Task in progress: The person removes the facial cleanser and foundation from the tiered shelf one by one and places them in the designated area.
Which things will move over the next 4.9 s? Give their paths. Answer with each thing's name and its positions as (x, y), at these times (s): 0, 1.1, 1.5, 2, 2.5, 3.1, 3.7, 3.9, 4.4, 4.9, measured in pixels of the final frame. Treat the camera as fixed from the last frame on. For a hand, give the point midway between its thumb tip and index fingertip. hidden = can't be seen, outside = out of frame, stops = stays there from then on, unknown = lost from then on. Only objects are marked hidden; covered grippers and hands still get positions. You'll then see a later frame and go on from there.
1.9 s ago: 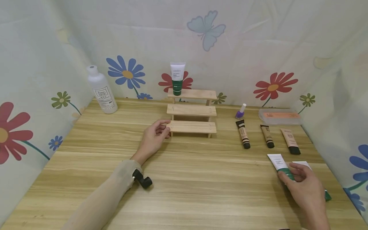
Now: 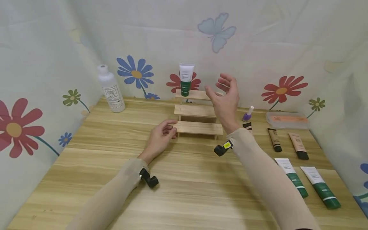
white and green facial cleanser tube: (186, 80) (186, 79) (188, 80) (198, 81) (224, 86) (264, 103) (276, 131) (275, 143) (271, 157) (265, 164)
right hand: (208, 81) (181, 81) (183, 81) (193, 83) (219, 88) (255, 104) (269, 131) (268, 141) (264, 155) (259, 163)

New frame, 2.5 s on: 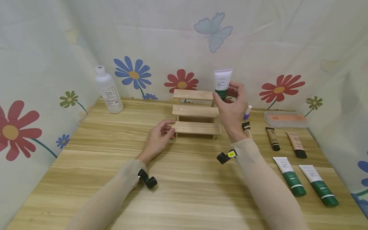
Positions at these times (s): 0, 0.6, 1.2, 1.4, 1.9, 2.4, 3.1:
white and green facial cleanser tube: (222, 86) (261, 103) (274, 130) (273, 142) (269, 156) (263, 163) (260, 170)
right hand: (216, 88) (253, 104) (267, 130) (266, 140) (262, 154) (257, 163) (254, 165)

